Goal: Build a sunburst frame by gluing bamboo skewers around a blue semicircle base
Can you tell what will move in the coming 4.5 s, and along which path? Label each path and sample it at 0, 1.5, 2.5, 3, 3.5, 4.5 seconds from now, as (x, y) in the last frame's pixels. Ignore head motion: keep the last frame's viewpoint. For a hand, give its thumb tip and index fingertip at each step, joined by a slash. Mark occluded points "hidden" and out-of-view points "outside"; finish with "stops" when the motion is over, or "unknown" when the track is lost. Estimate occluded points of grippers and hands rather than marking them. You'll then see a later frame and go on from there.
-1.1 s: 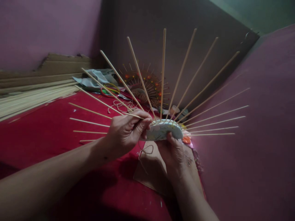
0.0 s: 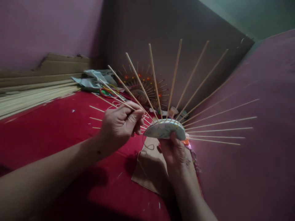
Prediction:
strand of jute twine: (147, 146) (143, 149) (144, 152) (146, 151) (144, 152) (147, 150)
left hand: (146, 114)/(148, 119) (153, 121)/(155, 126) (151, 123)/(152, 125) (148, 116)/(149, 121) (151, 119)/(152, 127) (148, 114)/(148, 120)
right hand: (169, 131)/(169, 127) (164, 136)/(166, 129) (168, 133)/(167, 126) (169, 132)/(170, 127) (167, 134)/(166, 125) (172, 128)/(171, 124)

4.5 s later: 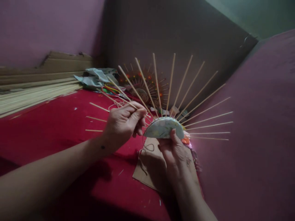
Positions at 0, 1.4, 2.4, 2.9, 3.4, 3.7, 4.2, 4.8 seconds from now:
left hand: (148, 111)/(148, 118) (151, 117)/(151, 124) (149, 115)/(149, 122) (149, 117)/(148, 122) (147, 112)/(148, 118) (148, 121)/(150, 123) (150, 121)/(149, 127) (140, 130)/(144, 131)
right hand: (172, 126)/(171, 123) (163, 132)/(166, 124) (164, 133)/(165, 124) (162, 133)/(165, 124) (163, 132)/(168, 124) (164, 133)/(169, 123) (164, 132)/(168, 123) (161, 133)/(164, 126)

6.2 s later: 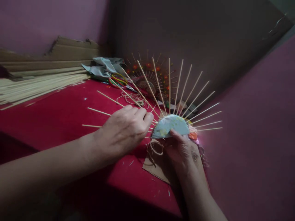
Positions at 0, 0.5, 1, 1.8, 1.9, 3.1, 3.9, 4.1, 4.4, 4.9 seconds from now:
strand of jute twine: (154, 148) (154, 148) (153, 149) (155, 149) (156, 149) (160, 153) (158, 153) (158, 153) (158, 153) (159, 151)
left hand: (140, 121)/(142, 128) (140, 122)/(143, 126) (140, 122)/(142, 127) (141, 123)/(142, 129) (143, 122)/(143, 128) (139, 125)/(142, 129) (143, 128)/(143, 133) (146, 129)/(145, 133) (149, 131)/(146, 135) (146, 129)/(147, 133)
right hand: (170, 130)/(174, 122) (169, 130)/(173, 120) (168, 131)/(172, 120) (171, 130)/(175, 118) (171, 130)/(175, 118) (166, 133)/(169, 120) (165, 133)/(170, 121) (165, 133)/(169, 123) (164, 133)/(169, 124) (167, 131)/(171, 122)

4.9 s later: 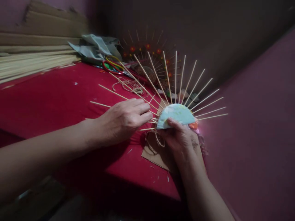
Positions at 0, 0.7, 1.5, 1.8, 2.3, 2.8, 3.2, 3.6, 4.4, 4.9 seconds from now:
blue semicircle base with radiating skewers: (176, 116) (175, 117) (174, 117) (174, 117) (173, 117) (174, 117) (179, 115) (183, 110) (171, 107) (166, 107)
strand of jute twine: (159, 139) (159, 141) (157, 141) (158, 140) (157, 139) (157, 141) (160, 135) (149, 140) (142, 143) (141, 136)
left hand: (145, 116)/(146, 121) (144, 116)/(145, 121) (144, 116)/(144, 124) (142, 115)/(142, 123) (145, 118)/(145, 124) (144, 118)/(144, 125) (100, 70)/(105, 71) (65, 80)/(63, 69) (155, 116)/(154, 120) (150, 112)/(148, 108)
right hand: (167, 120)/(172, 110) (167, 120)/(171, 109) (165, 120)/(169, 110) (167, 119)/(171, 110) (166, 119)/(171, 110) (165, 119)/(171, 112) (170, 115)/(175, 111) (178, 106)/(182, 105) (167, 102)/(167, 104) (162, 103)/(161, 103)

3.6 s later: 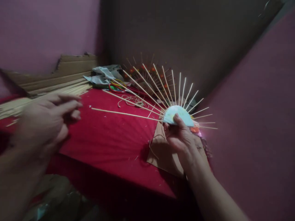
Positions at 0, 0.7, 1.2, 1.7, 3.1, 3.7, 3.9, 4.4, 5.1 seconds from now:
blue semicircle base with radiating skewers: (177, 117) (165, 117) (162, 116) (167, 120) (165, 122) (168, 122) (169, 121) stops
strand of jute twine: (152, 146) (145, 148) (144, 143) (147, 140) (150, 142) (149, 142) (148, 141) (130, 125) (125, 124)
left hand: (86, 107)/(85, 101) (152, 125)/(151, 129) (148, 122)/(147, 119) (154, 125)/(151, 122) (156, 129)/(153, 127) (153, 131)/(151, 129) (151, 130)/(147, 128) (130, 123)/(126, 119) (107, 126)/(96, 134)
right hand: (172, 114)/(176, 113) (161, 113)/(162, 114) (158, 114)/(158, 114) (162, 114)/(158, 117) (160, 116)/(156, 119) (160, 118)/(160, 119) (161, 120)/(162, 119) (162, 122)/(164, 120) (161, 123)/(163, 121)

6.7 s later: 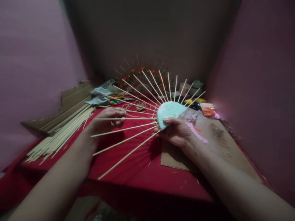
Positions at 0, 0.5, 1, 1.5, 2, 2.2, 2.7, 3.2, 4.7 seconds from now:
blue semicircle base with radiating skewers: (170, 114) (174, 112) (176, 112) (173, 113) (171, 113) (169, 114) (163, 118) (169, 115) (161, 121)
strand of jute twine: (138, 117) (135, 117) (134, 114) (134, 112) (135, 114) (136, 117) (136, 120) (135, 121) (147, 119)
left hand: (126, 113)/(124, 112) (116, 118)/(115, 117) (116, 114)/(115, 114) (117, 110)/(114, 111) (122, 113)/(119, 114) (124, 112)/(121, 112) (125, 111)/(122, 112) (117, 114)/(117, 113) (148, 105)/(144, 107)
right hand: (164, 122)/(163, 119) (165, 119)/(165, 114) (165, 118)/(166, 115) (165, 119)/(166, 117) (164, 121)/(163, 118) (163, 124)/(161, 121) (162, 129)/(158, 126) (163, 123)/(160, 119) (164, 132)/(156, 128)

